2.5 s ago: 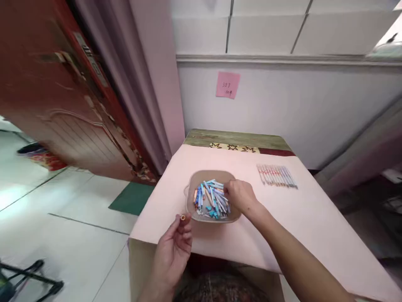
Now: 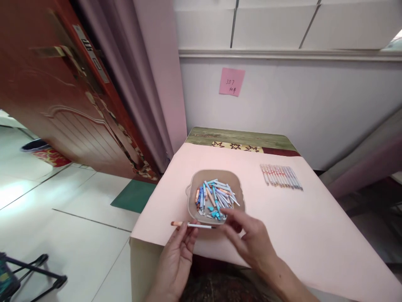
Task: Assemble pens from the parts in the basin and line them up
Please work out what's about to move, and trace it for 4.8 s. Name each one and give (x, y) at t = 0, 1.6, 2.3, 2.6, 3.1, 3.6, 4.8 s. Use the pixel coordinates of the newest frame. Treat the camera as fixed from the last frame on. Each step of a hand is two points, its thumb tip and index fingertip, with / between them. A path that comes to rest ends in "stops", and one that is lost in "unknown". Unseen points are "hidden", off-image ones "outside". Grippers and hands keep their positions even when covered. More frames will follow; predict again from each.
peach pen with orange end: (187, 225) (182, 216) (176, 219) (178, 214) (183, 205) (190, 183) (199, 168)
white ink refill: (199, 226) (193, 215) (187, 216) (189, 212) (193, 204) (198, 183) (207, 169)
left hand: (187, 227)/(185, 221) (179, 218)/(177, 216) (173, 221)/(171, 217) (175, 216)/(173, 214) (179, 208)/(176, 204) (186, 185)/(185, 182) (197, 169)/(197, 165)
right hand: (224, 225)/(220, 212) (210, 197)/(212, 197) (204, 196)/(203, 187) (230, 178)/(227, 179) (219, 188)/(221, 187) (208, 192)/(207, 195) (239, 165)/(239, 165)

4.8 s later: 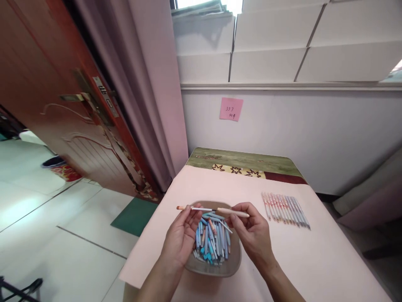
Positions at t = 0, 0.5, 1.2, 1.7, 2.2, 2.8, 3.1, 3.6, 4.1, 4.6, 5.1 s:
peach pen with orange end: (193, 209) (194, 209) (212, 216) (215, 219) (214, 219) (209, 217) (209, 218) (211, 222) (178, 226) (176, 230) (190, 233)
peach pen barrel: (233, 212) (235, 215) (225, 220) (224, 222) (222, 223) (217, 220) (217, 223) (218, 229) (178, 235) (175, 239) (188, 244)
left hand: (191, 209)/(191, 206) (191, 209)/(192, 207) (202, 213)/(201, 211) (209, 216)/(210, 215) (210, 217)/(212, 216) (208, 214)/(210, 213) (211, 216)/(214, 217) (215, 220)/(215, 221) (180, 217)/(181, 214) (177, 220)/(180, 217) (194, 226)/(193, 221)
right hand: (232, 215)/(233, 212) (234, 218)/(236, 214) (225, 224)/(226, 220) (229, 227)/(224, 224) (225, 230)/(227, 218) (229, 226)/(229, 233) (226, 231)/(223, 225) (220, 237)/(221, 234) (225, 223)/(222, 225) (207, 229)/(209, 224) (192, 245)/(193, 247)

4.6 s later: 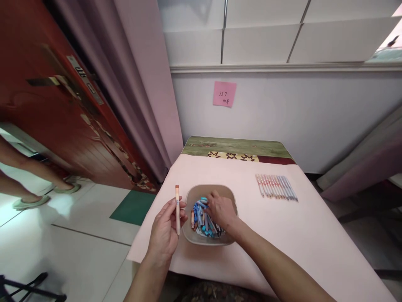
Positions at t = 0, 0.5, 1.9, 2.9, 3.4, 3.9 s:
peach pen with orange end: (178, 210) (191, 211) (214, 203) (259, 180) (260, 182) (307, 218)
peach pen barrel: (178, 218) (190, 220) hidden hidden hidden (309, 224)
left hand: (178, 201)/(180, 199) (195, 205)/(193, 200) (213, 209)/(212, 208) (217, 203)/(214, 198) (175, 219)/(171, 217) unknown
right hand: (206, 209)/(208, 204) (193, 224)/(194, 226) (221, 196)/(216, 192) (260, 192)/(260, 196) (265, 195)/(264, 197) (313, 232)/(311, 235)

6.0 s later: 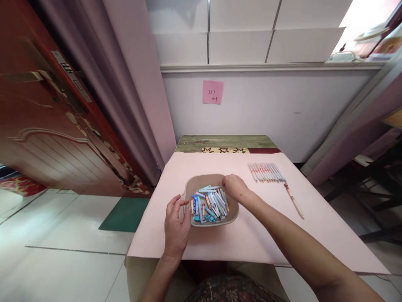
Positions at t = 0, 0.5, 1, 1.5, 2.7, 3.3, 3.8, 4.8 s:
peach pen barrel: hidden hidden hidden (211, 185) (200, 202) (200, 205) (210, 210) (186, 208)
white ink refill: hidden hidden hidden hidden (236, 191) (222, 208) (220, 213) (194, 208)
left hand: (190, 207)/(190, 203) (194, 208)/(194, 204) (192, 207)/(193, 204) (207, 196)/(206, 194) (204, 201)/(204, 196) (203, 205)/(205, 201) (215, 210)/(214, 205) (188, 208)/(191, 207)

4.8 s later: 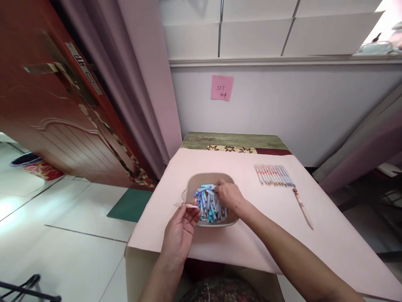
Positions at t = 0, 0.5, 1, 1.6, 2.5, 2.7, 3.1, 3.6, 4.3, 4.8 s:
peach pen barrel: (185, 206) (180, 204) (185, 204) (174, 204) (173, 203) (174, 203) (180, 205) (173, 206) (195, 212) (173, 209)
white ink refill: (193, 206) (188, 205) (196, 204) (186, 202) (185, 201) (185, 201) (191, 204) (186, 203) (206, 217) (185, 211)
orange patterned pen cap: (195, 203) (195, 203) (195, 203) (195, 203) (195, 203) hidden hidden hidden (207, 202) (182, 202)
left hand: (187, 206)/(190, 205) (180, 204)/(183, 202) (187, 204)/(190, 202) (177, 204)/(179, 198) (176, 204)/(178, 199) (176, 203)/(178, 198) (181, 206)/(183, 201) (178, 206)/(178, 200) (204, 208)/(204, 205) (179, 202)/(179, 204)
right hand: (217, 193)/(217, 195) (208, 215)/(205, 212) (229, 208)/(223, 201) (219, 199)/(217, 202) (204, 205)/(202, 199) (199, 206)/(200, 197) (199, 205)/(198, 201) (197, 199)/(198, 197) (208, 202)/(213, 205) (222, 192)/(221, 195)

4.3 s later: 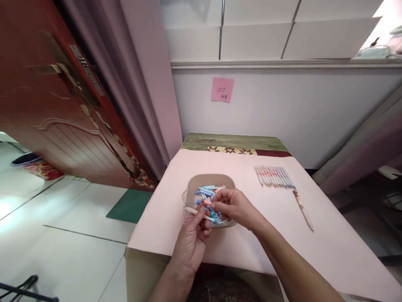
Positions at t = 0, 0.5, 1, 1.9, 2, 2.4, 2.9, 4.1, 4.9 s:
peach pen barrel: (195, 212) (173, 210) (175, 211) (174, 212) (174, 211) (171, 213) (177, 214) (183, 216) (171, 215)
white ink refill: (207, 217) (186, 211) (187, 214) (186, 214) (186, 214) (184, 215) (189, 217) (194, 220) (183, 217)
orange patterned pen cap: (208, 203) (183, 203) (186, 204) (185, 204) (186, 204) (183, 205) (187, 207) (190, 212) (180, 209)
left hand: (205, 209)/(205, 205) (179, 202)/(180, 204) (180, 204)/(181, 205) (178, 204)/(180, 205) (179, 204)/(181, 205) (177, 206)/(178, 206) (183, 206)/(185, 207) (187, 209)/(188, 211) (174, 208)/(176, 208)
right hand: (209, 203)/(213, 206) (223, 193)/(221, 196) (213, 203)/(210, 201) (218, 209)/(214, 210) (216, 207)/(213, 209) (202, 211)/(200, 213) (208, 210)/(205, 209) (220, 199)/(219, 199) (203, 201)/(202, 201)

